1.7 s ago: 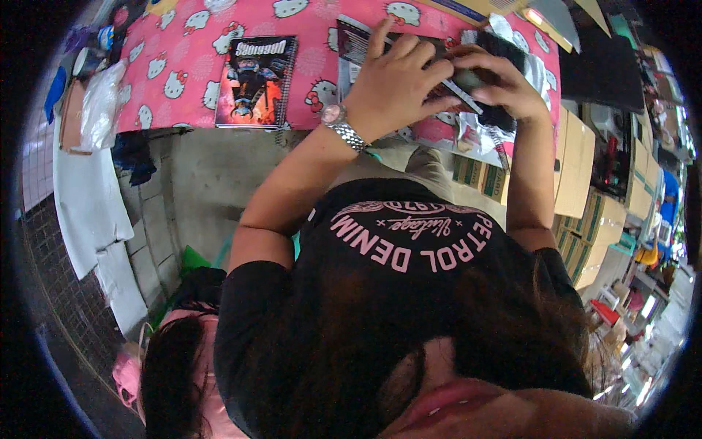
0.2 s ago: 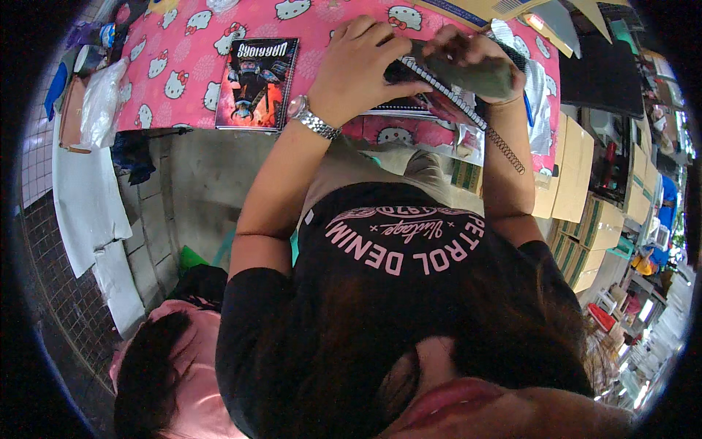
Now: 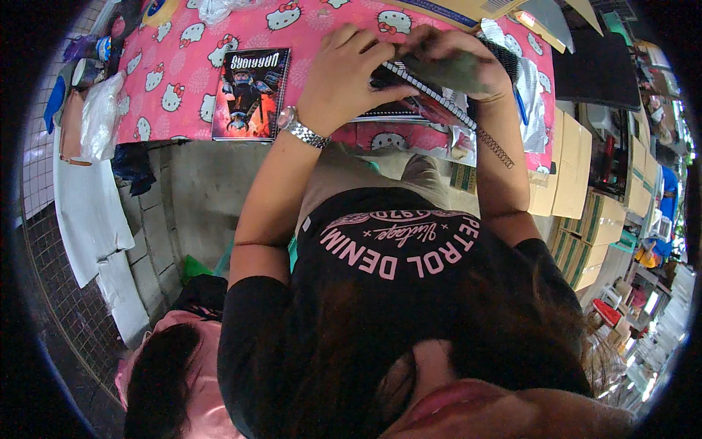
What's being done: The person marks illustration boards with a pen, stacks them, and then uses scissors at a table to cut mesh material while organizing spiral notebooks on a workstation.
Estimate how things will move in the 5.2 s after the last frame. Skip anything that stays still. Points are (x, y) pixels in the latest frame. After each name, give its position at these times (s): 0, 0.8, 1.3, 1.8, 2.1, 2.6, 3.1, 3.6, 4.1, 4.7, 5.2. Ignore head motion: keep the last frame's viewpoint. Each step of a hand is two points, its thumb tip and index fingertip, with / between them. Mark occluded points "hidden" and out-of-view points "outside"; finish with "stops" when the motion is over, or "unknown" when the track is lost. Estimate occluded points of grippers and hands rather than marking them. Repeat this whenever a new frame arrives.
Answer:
Warriors spiral notebook: (417, 93) (406, 93) (404, 60) (410, 68) (411, 58) (404, 64) (244, 91) (246, 94) (246, 94) (250, 91) (270, 90)
Warriors spiral notebook: (391, 110) (391, 110) (391, 110) (391, 110) (391, 110) (391, 110) (391, 110) (391, 110) (391, 110) (391, 110) (419, 87)
green rubber pad: (455, 72) (425, 59) (507, 73) stops
blue-handled pliers: (521, 105) (521, 105) (518, 93) (510, 95) (400, 104) (400, 103) (518, 152) stops
black spiral coil: (455, 108) (421, 90) (404, 33) (407, 41) (403, 43) (400, 43) (277, 95) (279, 96) (279, 96) (277, 97) (299, 95)
left hand: (408, 91)/(386, 54) (376, 70)/(361, 48) (369, 58)/(362, 45) (376, 69)/(372, 50) (367, 72)/(376, 51) (346, 68)/(347, 49) (207, 119)/(200, 114) (203, 94)/(197, 89) outside (239, 95)/(225, 74) (402, 115)/(413, 97)
right hand: (447, 77)/(410, 58) (418, 62)/(389, 52) (509, 73)/(525, 70) (489, 101)/(505, 83) (399, 123)/(406, 79) (423, 114)/(417, 87) (535, 138)/(538, 136) (462, 79)/(471, 74) (455, 83)/(467, 76) (494, 76)/(497, 62) (492, 105)/(492, 83)

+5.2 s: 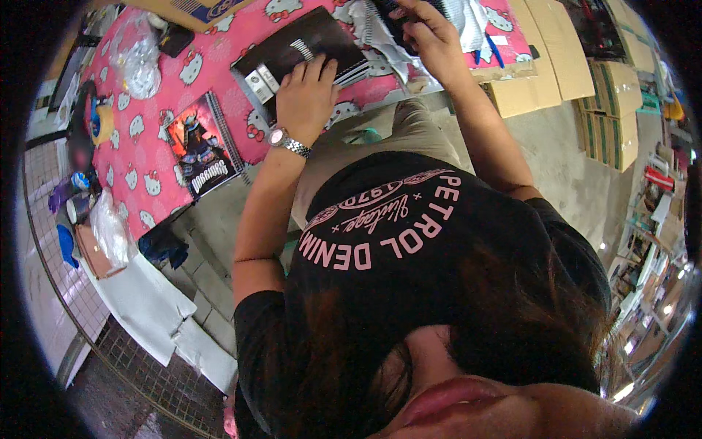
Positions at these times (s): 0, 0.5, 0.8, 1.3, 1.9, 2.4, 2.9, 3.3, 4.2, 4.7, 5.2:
Warriors spiral notebook: (302, 60) (290, 49) (278, 51) (279, 60) (276, 60) (279, 58) (286, 57) (285, 54) (284, 58) (289, 61) (293, 58)
green rubber pad: outside outside outside outside outside outside (354, 19) outside outside outside (376, 25)
black spiral coil: (395, 15) (373, 20) (348, 31) (359, 30) (364, 34) (376, 45) (396, 53) (371, 39) (357, 51) (370, 52) (390, 62)
left hand: (332, 85)/(330, 63) (290, 41)/(290, 20) (315, 26)/(301, 16) (322, 40)/(305, 30) (344, 45)/(337, 25) (322, 53)/(298, 40) (329, 58)/(304, 43) (341, 50)/(320, 35) (343, 60)/(341, 39) (324, 61)/(304, 47) (331, 63)/(309, 49)
right hand: (406, 22)/(393, 2) (396, 30)/(377, 0) (354, 36)/(341, 24) (366, 28)/(348, 18) (357, 42)/(352, 21) outside (375, 28)/(338, 25) outside (365, 51)/(366, 32) (401, 10)/outside (389, 40)/(339, 31)

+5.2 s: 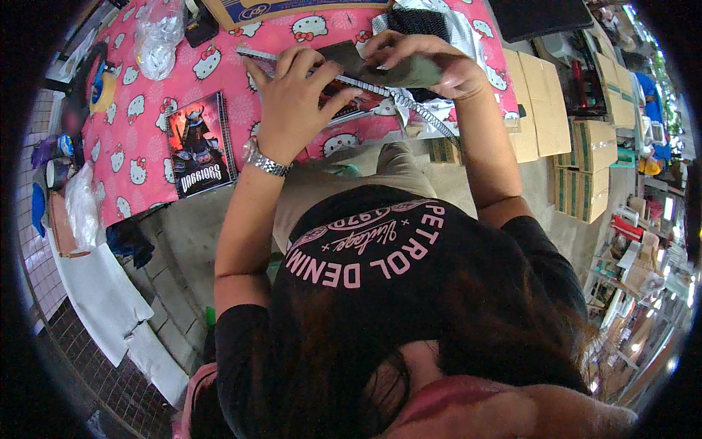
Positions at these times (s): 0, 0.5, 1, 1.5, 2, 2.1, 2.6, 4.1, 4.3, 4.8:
Warriors spiral notebook: (313, 81) (316, 84) (319, 88) (321, 89) (322, 88) (326, 86) (337, 93) (328, 60) (325, 62) (252, 89)
green rubber pad: (415, 71) (367, 73) (374, 55) (348, 59) (310, 63) (347, 44) (319, 59) (440, 46) stops
blue-handled pliers: (494, 105) (494, 105) (494, 105) (494, 105) (494, 105) (494, 105) (494, 105) (317, 110) (303, 113) (462, 79)
black spiral coil: (411, 105) (401, 102) (383, 93) (395, 94) (363, 82) (368, 77) (385, 88) (329, 41) (323, 43) (255, 63)
left hand: (353, 95)/(336, 76) (352, 98)/(333, 73) (341, 89)/(312, 58) (326, 87)/(295, 57) (284, 81)/(266, 66) (289, 81)/(274, 66) (297, 82)/(281, 64) (274, 85)/(269, 73) (268, 92)/(267, 75) (182, 111)/(176, 94)
right hand: (415, 86)/(372, 67) (401, 90)/(361, 64) (385, 73)/(346, 55) (366, 68)/(324, 53) (340, 67)/(305, 52) (364, 58)/(317, 47) (344, 62)/(307, 51) (333, 142)/(323, 85) (319, 135)/(303, 88) (454, 75)/(454, 52)

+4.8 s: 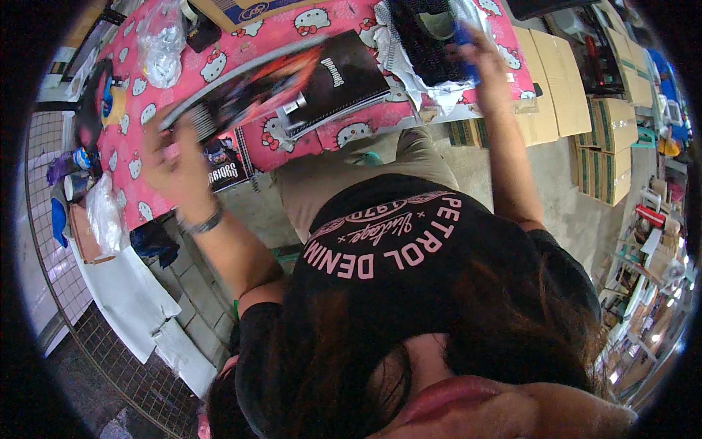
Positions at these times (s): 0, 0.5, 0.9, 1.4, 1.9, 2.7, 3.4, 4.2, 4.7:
Warriors spiral notebook: (247, 93) (215, 150) (216, 141) (209, 148) stops
Warriors spiral notebook: (331, 82) (331, 82) (331, 82) (331, 82) (327, 74) (302, 64) (293, 59) (309, 77) (310, 77)
green rubber pad: (438, 25) (438, 25) (438, 25) (438, 25) (438, 25) (438, 25) (427, 21) (378, 58) (393, 60)
blue-handled pliers: (467, 57) (490, 78) (500, 81) stops
black spiral coil: (241, 70) (237, 144) (242, 133) (239, 129) stops
black spiral coil: hidden hidden hidden (387, 26) (395, 52) (391, 56) (397, 70) (406, 93) (399, 91)
left hand: (184, 122)/(176, 107) (211, 126)/(194, 107) (212, 146)/(196, 133) (292, 104)/(279, 81) (327, 107)/(335, 85) (343, 56)/(333, 41) (354, 63)/(346, 45) (355, 88)/(336, 63) (359, 89)/(330, 63)
right hand: (459, 53)/(456, 30) (486, 32)/(494, 24) (387, 28)/(390, 22) (391, 27)/(390, 21) (418, 56)/(398, 42) (397, 60)/(379, 49) (418, 23)/(432, 10) (409, 71)/(368, 55) (405, 78)/(359, 61)

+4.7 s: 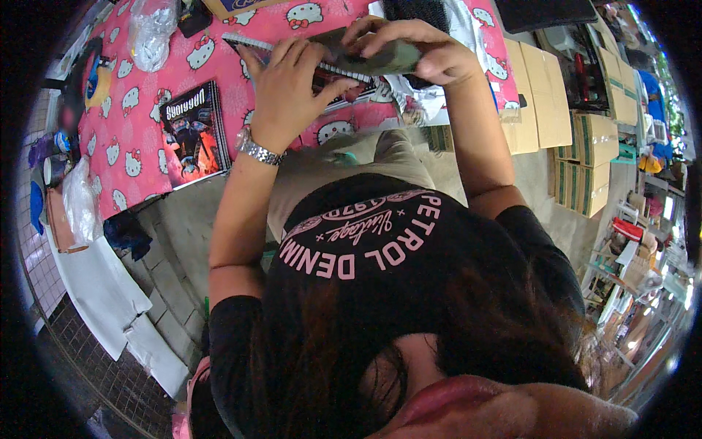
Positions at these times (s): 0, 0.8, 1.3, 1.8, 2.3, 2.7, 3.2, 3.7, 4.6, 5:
Warriors spiral notebook: (302, 68) (299, 72) (315, 80) (322, 82) (324, 72) (313, 51) (317, 48) (315, 46) (189, 137) (191, 135)
green rubber pad: (389, 57) (328, 37) (317, 36) (307, 44) (365, 10) (443, 29) stops
blue-handled pliers: (489, 91) (489, 91) (489, 91) (489, 91) (489, 91) (489, 91) (428, 47) (305, 91) (489, 89) (489, 89)
black spiral coil: (389, 90) (350, 70) (352, 81) (352, 78) (348, 54) (314, 20) (314, 23) (305, 29) (218, 129) (219, 127)
left hand: (348, 85)/(322, 57) (318, 81)/(292, 48) (284, 74)/(260, 52) (290, 75)/(270, 54) (275, 65)/(262, 53) (252, 69)/(247, 63) (270, 72)/(261, 61) (268, 81)/(267, 60) (167, 178)/(159, 176) (168, 180)/(162, 178)
right hand: (398, 77)/(353, 56) (355, 64)/(319, 45) (320, 60)/(291, 46) (325, 65)/(291, 50) (346, 27)/(344, 8) (488, 70)/(501, 68) (424, 66)/(440, 36) (315, 113)/(300, 87) (438, 36)/(443, 23) (366, 48)/(367, 43)

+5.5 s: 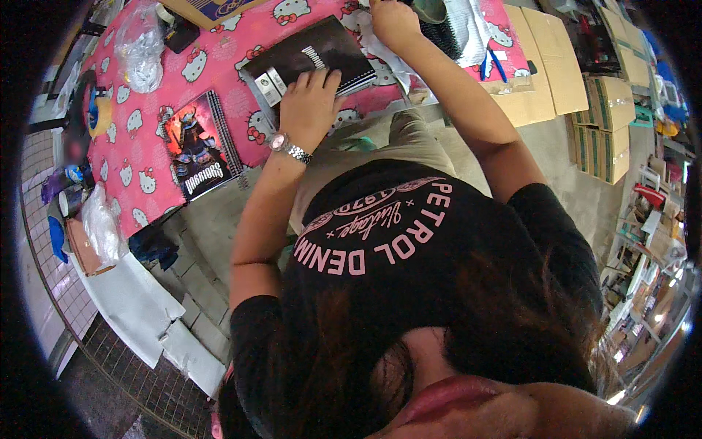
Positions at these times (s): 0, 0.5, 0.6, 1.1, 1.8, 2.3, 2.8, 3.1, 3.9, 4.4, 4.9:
Warriors spiral notebook: (309, 66) (294, 64) (287, 59) (290, 63) (292, 70) (292, 80) (294, 81) (296, 80) (296, 79) (318, 79) (331, 78)
green rubber pad: (430, 10) (430, 10) (430, 10) (430, 10) (430, 10) (402, 23) (382, 55) (349, 57) (314, 55) (341, 36) (321, 44)
black spiral coil: hidden (376, 16) (379, 26) (387, 35) (377, 62) (415, 80) (397, 82) (388, 82) (371, 76) (371, 72) (358, 70)
left hand: (336, 95)/(333, 76) (299, 66)/(301, 45) (305, 52)/(304, 36) (335, 52)/(319, 43) (364, 70)/(357, 51) (335, 81)/(315, 66) (341, 86)/(319, 70) (341, 87)/(315, 65) (311, 81)/(276, 61) (304, 75)/(270, 59) (290, 75)/(266, 61)
right hand: (375, 15)/(378, 7) (389, 24)/(381, 17) (392, 32)/(386, 22) (387, 43)/(377, 29) (385, 57)/(375, 38) (420, 40)/(393, 26) (385, 71)/(350, 58) (375, 71)/(341, 57) (345, 62)/(312, 52) (371, 46)/(322, 43) (330, 57)/(296, 50)

